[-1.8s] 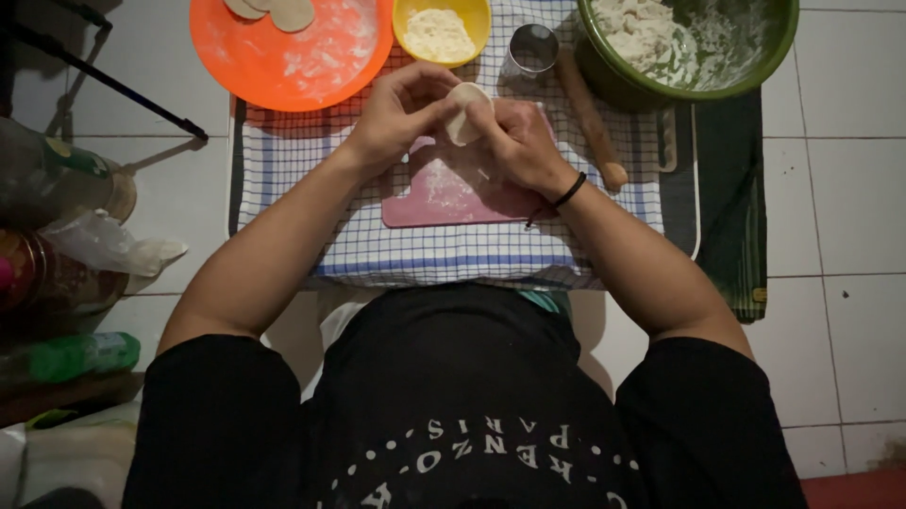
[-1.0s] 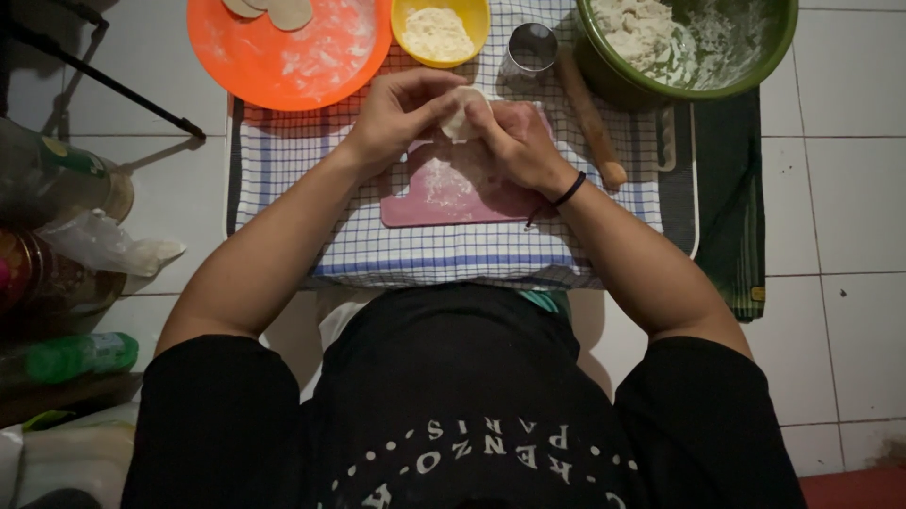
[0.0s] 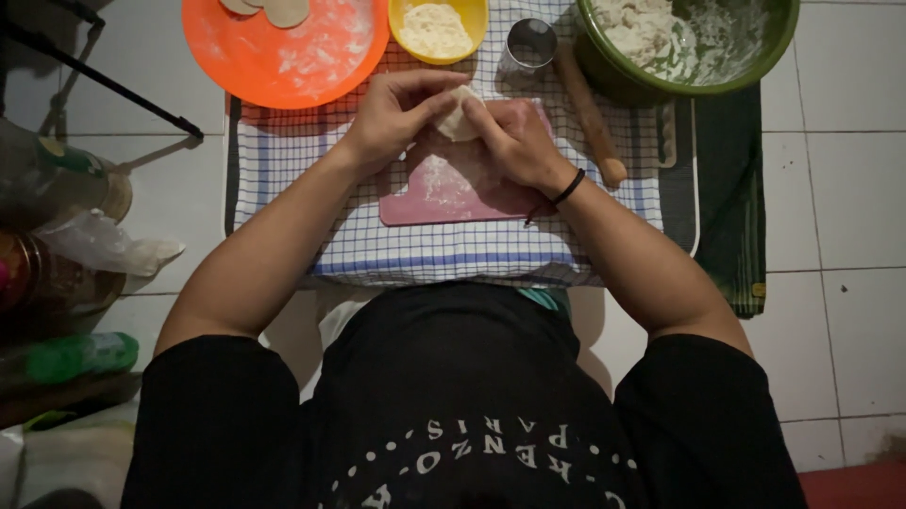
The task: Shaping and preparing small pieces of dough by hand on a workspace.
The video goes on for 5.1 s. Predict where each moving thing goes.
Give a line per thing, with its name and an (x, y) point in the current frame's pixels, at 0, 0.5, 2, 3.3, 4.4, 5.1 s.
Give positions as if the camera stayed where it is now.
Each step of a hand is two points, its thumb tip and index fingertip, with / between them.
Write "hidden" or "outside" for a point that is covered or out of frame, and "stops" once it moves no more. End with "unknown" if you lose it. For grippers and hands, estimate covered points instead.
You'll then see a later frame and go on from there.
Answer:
left hand: (453, 102)/(467, 80) (453, 108)/(461, 86) (455, 106)/(463, 98) (451, 101)/(463, 100) stops

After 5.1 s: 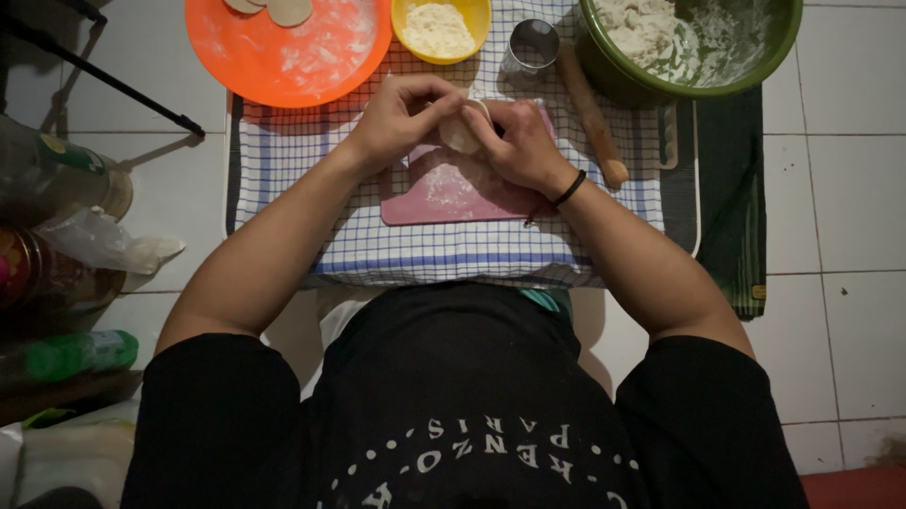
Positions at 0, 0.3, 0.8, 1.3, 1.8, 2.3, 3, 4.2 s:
small round dough wrapper: (462, 127) (463, 124) (464, 131) (463, 126) (460, 130) (458, 131) (459, 128) (459, 107)
left hand: (456, 105)/(466, 106) (456, 102)/(468, 104) (460, 124)/(467, 108) (463, 117)/(467, 110) (460, 110)/(466, 109) stops
right hand: (466, 117)/(467, 133) (469, 105)/(466, 130) (462, 118)/(466, 134) (464, 117)/(459, 121) (465, 120)/(468, 130) (461, 124)/(468, 137) (458, 136)/(472, 147) (467, 133)/(461, 136)

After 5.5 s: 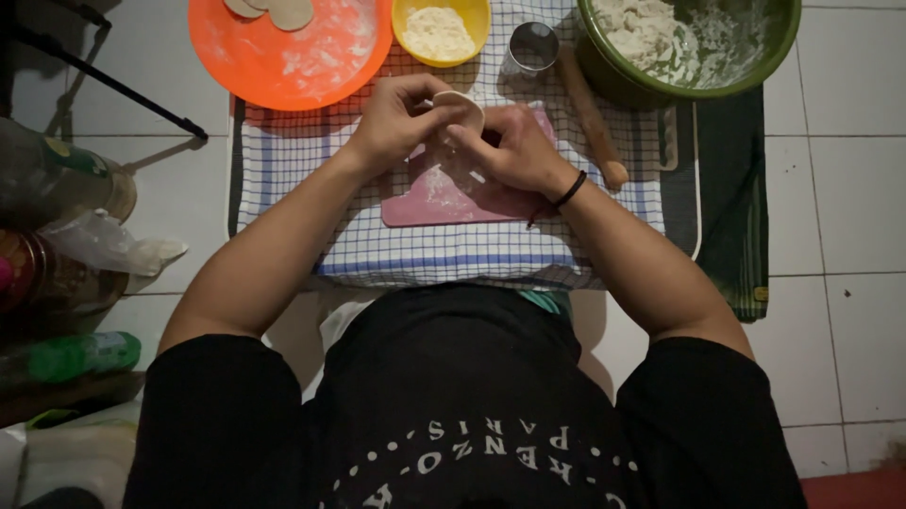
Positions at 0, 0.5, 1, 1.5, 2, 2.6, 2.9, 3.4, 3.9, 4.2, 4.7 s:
small round dough wrapper: (457, 110) (459, 107) (457, 106) (461, 109) (460, 113) (452, 90) (456, 92) (464, 90) stops
left hand: (457, 116)/(459, 110) (459, 119)/(462, 115) (455, 111)/(453, 118) (458, 104)/(460, 116) (454, 101)/(455, 106) (433, 74)/(444, 78) (437, 80)/(448, 78) (456, 103)/(467, 81) (460, 104)/(468, 85) (458, 102)/(467, 89) (462, 104)/(465, 80)
right hand: (455, 138)/(467, 155) (459, 135)/(461, 140) (468, 118)/(470, 141) (468, 108)/(472, 137) (469, 114)/(475, 141) (490, 88)/(467, 74) (469, 130)/(464, 68) (467, 109)/(468, 86) (468, 107)/(475, 93) (467, 111)/(475, 96) (471, 102)/(471, 93)

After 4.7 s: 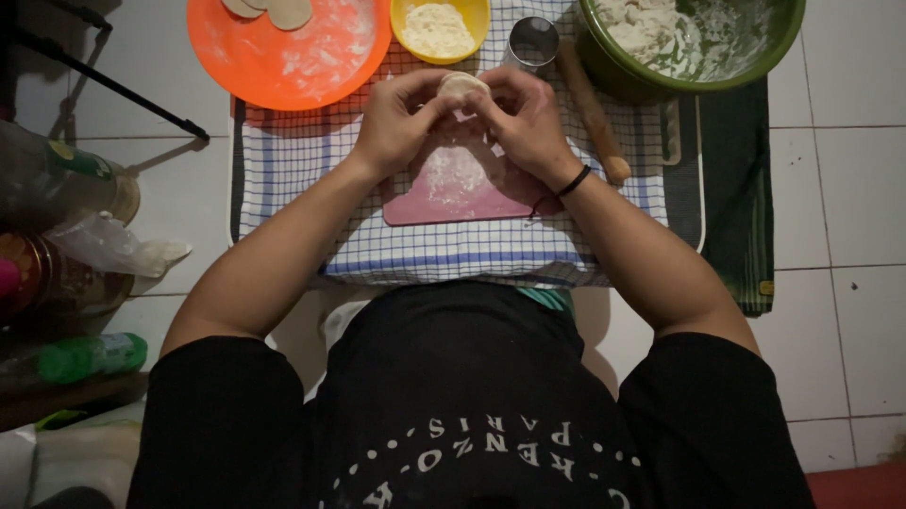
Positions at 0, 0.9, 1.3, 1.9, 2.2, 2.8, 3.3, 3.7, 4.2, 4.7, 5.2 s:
small round dough wrapper: (463, 86) (458, 89) (458, 95) (460, 101) (465, 90) (464, 99) (459, 91) (456, 98) stops
left hand: (460, 102)/(463, 78) (452, 95)/(457, 85) (459, 101)/(460, 88) (458, 103)/(456, 105) (461, 99)/(461, 82) (459, 117)/(456, 98) (456, 82)/(457, 63) (455, 89)/(461, 80) (460, 83)/(470, 82) (457, 90)/(464, 59) (470, 76)/(473, 80)

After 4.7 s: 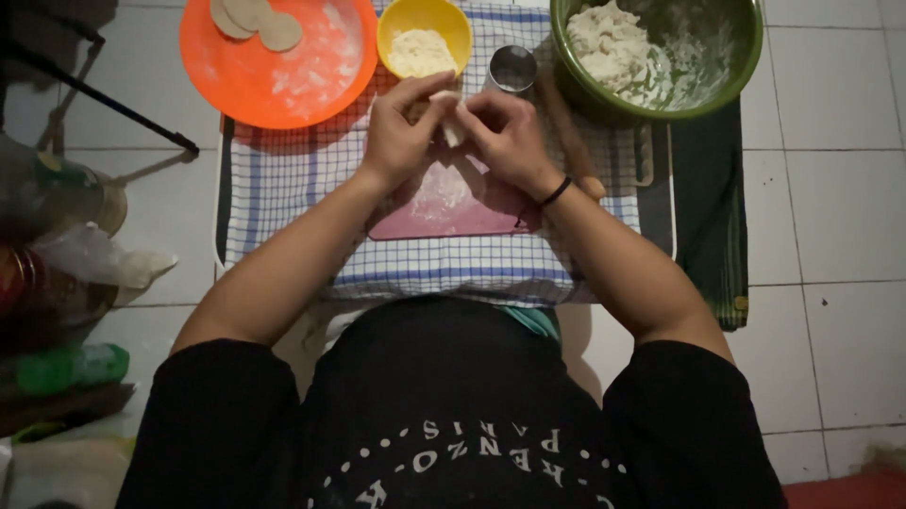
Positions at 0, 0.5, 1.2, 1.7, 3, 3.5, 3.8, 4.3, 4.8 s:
small round dough wrapper: (450, 119) (450, 118) (455, 105) (460, 147) (468, 101) (455, 115) stops
left hand: (448, 105)/(455, 76) (461, 92)/(464, 95) (452, 74)/(455, 76) (455, 134)/(457, 130) (474, 99)/(476, 92) (463, 103)/(470, 88) (466, 112)/(466, 107) (468, 108)/(467, 103) (464, 97)/(465, 98)
right hand: (459, 117)/(458, 119) (452, 109)/(451, 108) (456, 91)/(455, 91) (453, 158)/(459, 156) (462, 123)/(472, 128) (456, 122)/(476, 144) (454, 131)/(479, 143) (454, 123)/(474, 145) (460, 129)/(479, 143)

